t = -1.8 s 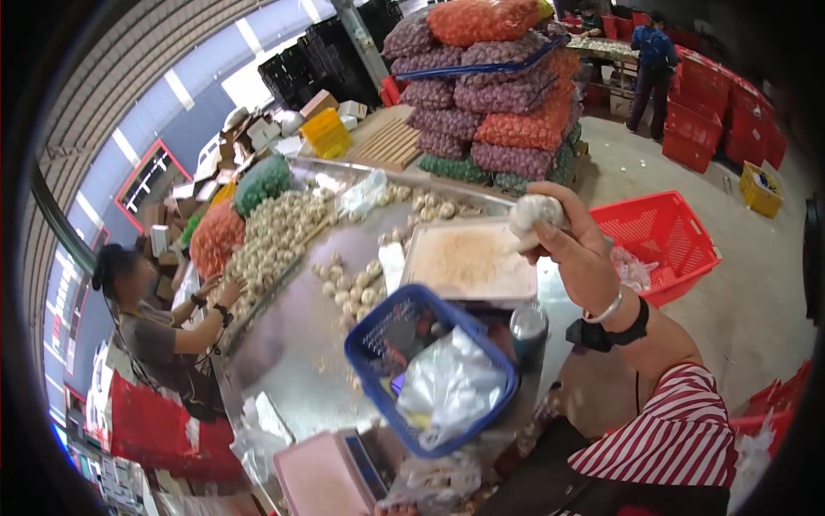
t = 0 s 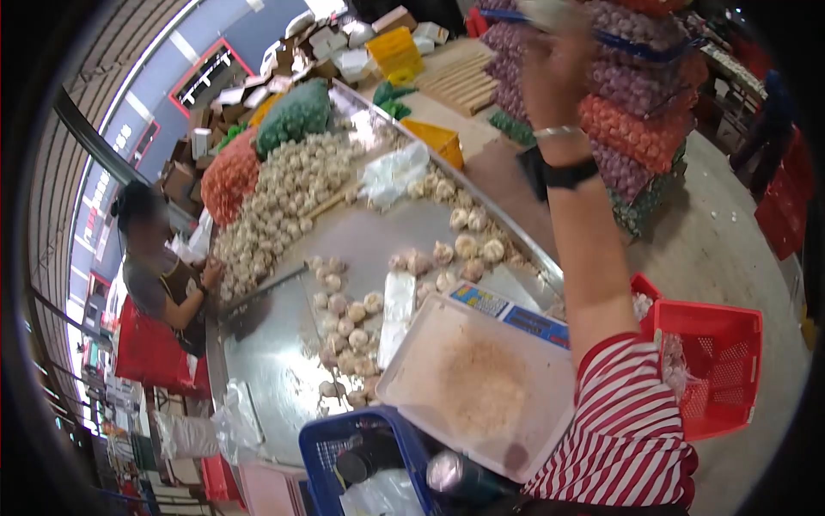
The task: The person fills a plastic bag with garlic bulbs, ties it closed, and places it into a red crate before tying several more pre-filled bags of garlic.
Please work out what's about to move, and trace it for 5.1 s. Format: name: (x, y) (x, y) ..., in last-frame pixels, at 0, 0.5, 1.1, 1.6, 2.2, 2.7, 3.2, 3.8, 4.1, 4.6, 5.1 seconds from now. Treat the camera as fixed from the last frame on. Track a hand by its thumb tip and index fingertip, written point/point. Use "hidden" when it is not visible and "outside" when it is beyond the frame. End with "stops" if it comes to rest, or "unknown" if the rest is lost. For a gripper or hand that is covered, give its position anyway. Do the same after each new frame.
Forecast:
garlic bulb: hidden hidden (438, 259) outside hidden hidden hidden hidden hidden hidden hidden

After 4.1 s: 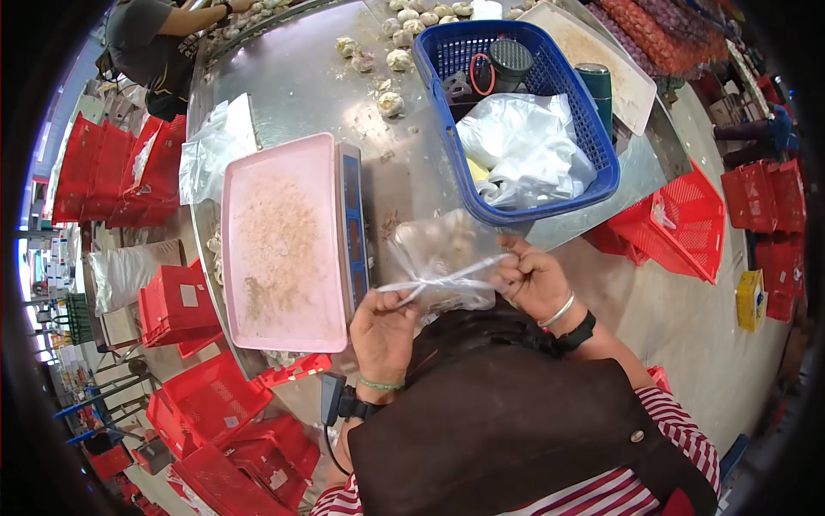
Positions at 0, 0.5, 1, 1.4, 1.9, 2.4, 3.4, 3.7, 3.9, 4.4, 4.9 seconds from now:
clear plastic bag of garlic with loop handles: (442, 261) (447, 271) (418, 279) (453, 279) (410, 355) (269, 513) outside outside outside outside outside
left hand: (373, 289)/(381, 304) (408, 326)/(407, 338) (441, 291)/(442, 263) (414, 295)/(416, 294) (442, 358)/(431, 320) (291, 493)/(278, 490) outside outside outside outside outside
right hand: (513, 270)/(497, 244) (520, 244)/(521, 232) (465, 338)/(448, 288) (531, 239)/(526, 241) (438, 405)/(409, 366) outside outside outside outside outside outside

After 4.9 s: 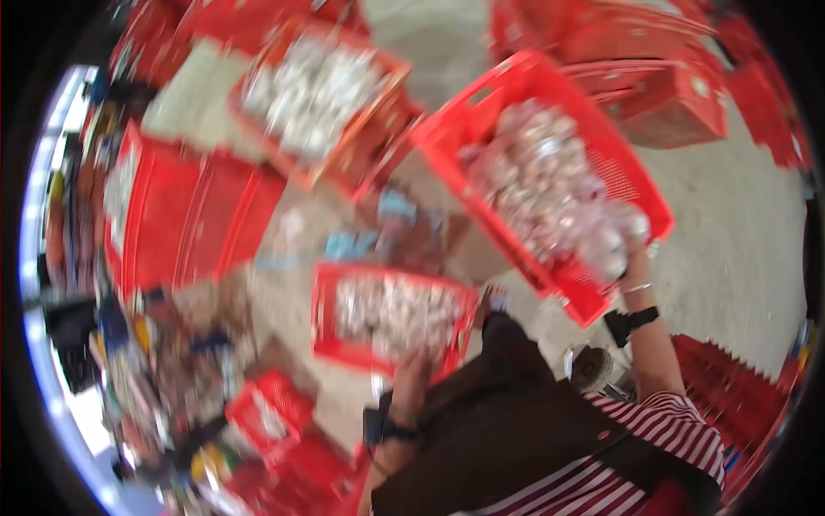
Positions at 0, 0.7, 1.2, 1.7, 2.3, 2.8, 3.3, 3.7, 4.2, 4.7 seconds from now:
knotted clear bag of garlic: hidden hidden (387, 286) (384, 289) (358, 337) (376, 364) (383, 367) (377, 366) (374, 363) (372, 359)
left hand: (424, 353)/(431, 350) (364, 372)/(362, 370) (350, 356)/(335, 368) (349, 356)/(335, 368) (348, 354)/(332, 365) (365, 374)/(364, 355) (364, 378)/(369, 361) (365, 371)/(364, 360) (367, 378)/(360, 362) (372, 370)/(356, 363)
right hand: (624, 230)/(615, 222) (389, 323)/(377, 312) (400, 292)/(385, 288) (392, 294)/(389, 293) (376, 334)/(360, 340) (373, 349)/(361, 341) (369, 350)/(368, 347) (367, 356)/(363, 350) (367, 352)/(363, 343) (367, 346)/(365, 334)

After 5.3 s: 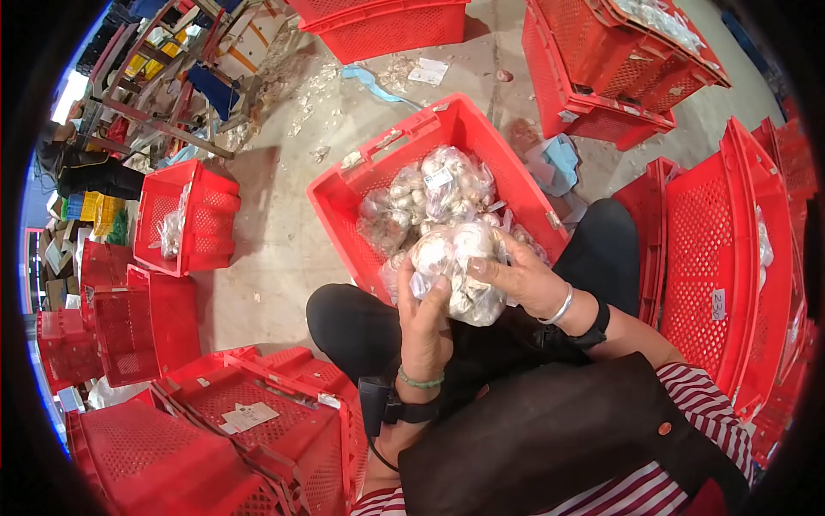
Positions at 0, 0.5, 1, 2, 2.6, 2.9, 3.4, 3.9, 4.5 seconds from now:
knotted clear bag of garlic: (459, 271) (463, 263) (466, 262) (451, 286) (401, 257) (392, 246) (380, 249) (405, 267) (452, 287)
bag of garlic with white label: (451, 179) (451, 179) (451, 179) (451, 179) (447, 180) (444, 182) (444, 184) (452, 228) (472, 232)
left hand: (438, 276)/(427, 244) (441, 284)/(420, 245) (459, 297)/(433, 257) (439, 304)/(434, 277) (385, 259)/(381, 247) (376, 256)/(369, 243) (364, 265)/(361, 249) (402, 272)/(398, 256) (468, 283)/(449, 250)
right hand: (472, 264)/(457, 236) (475, 271)/(464, 231) (474, 271)/(469, 240) (466, 301)/(472, 261) (465, 192)/(465, 180) (462, 177)/(453, 155) (452, 182)/(454, 160) (459, 236)/(457, 205) (471, 273)/(454, 247)

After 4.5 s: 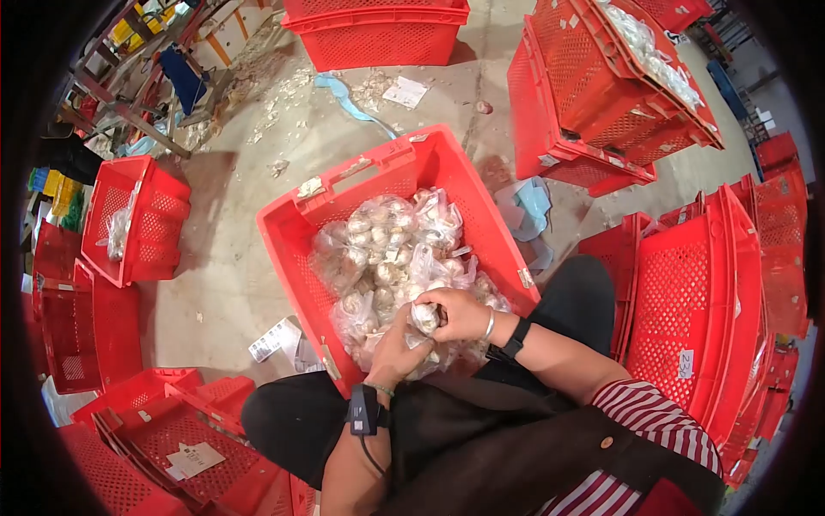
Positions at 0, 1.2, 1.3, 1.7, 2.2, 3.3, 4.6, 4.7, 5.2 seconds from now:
knotted clear bag of garlic: (412, 346) (421, 334) (409, 329) (386, 313) (416, 321) stops
bag of garlic with white label: (438, 286) (435, 289) (441, 281) (438, 230) (440, 238) stops
left hand: (431, 343)/(411, 304) (421, 316)/(408, 298) (400, 312)/(398, 301) (385, 327)/(378, 300) (426, 344)/(411, 320) (423, 330)/(393, 314) (413, 319)/(397, 311) stops
right hand: (436, 334)/(419, 303) (437, 293)/(431, 272) (446, 273)/(443, 254) (452, 251)/(459, 241) (422, 305)/(415, 298) (434, 317)/(426, 294) (437, 306)/(435, 304) (423, 303)/(423, 297) (417, 313)/(414, 307)

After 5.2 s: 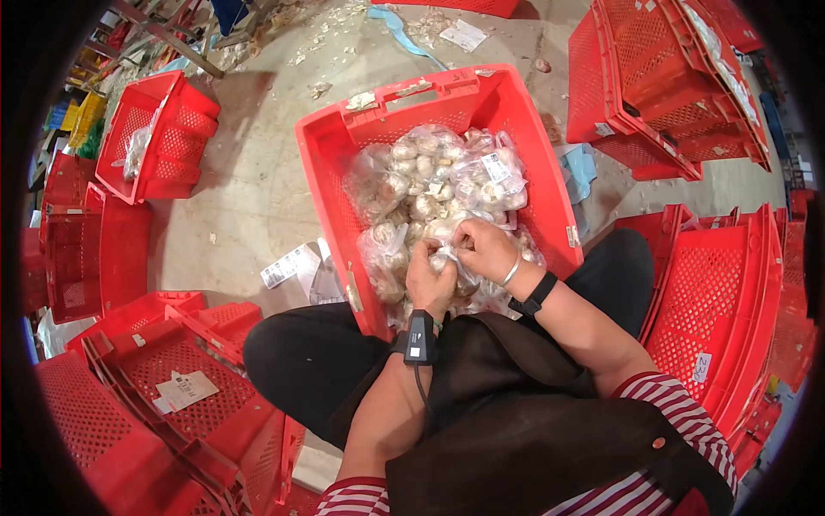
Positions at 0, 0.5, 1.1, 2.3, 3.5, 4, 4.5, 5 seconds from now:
left hand: (449, 258)/(439, 248) (450, 262)/(438, 251) (450, 254)/(449, 246) (448, 261)/(437, 249) (439, 256)/(436, 248) (432, 263)/(430, 253) (438, 255)/(434, 249) (441, 255)/(440, 251)
right hand: (459, 251)/(456, 244) (458, 253)/(449, 244) (460, 246)/(456, 249) (480, 230)/(477, 226) (453, 248)/(446, 242) (444, 256)/(443, 251) (443, 251)/(440, 252) (454, 244)/(450, 240)

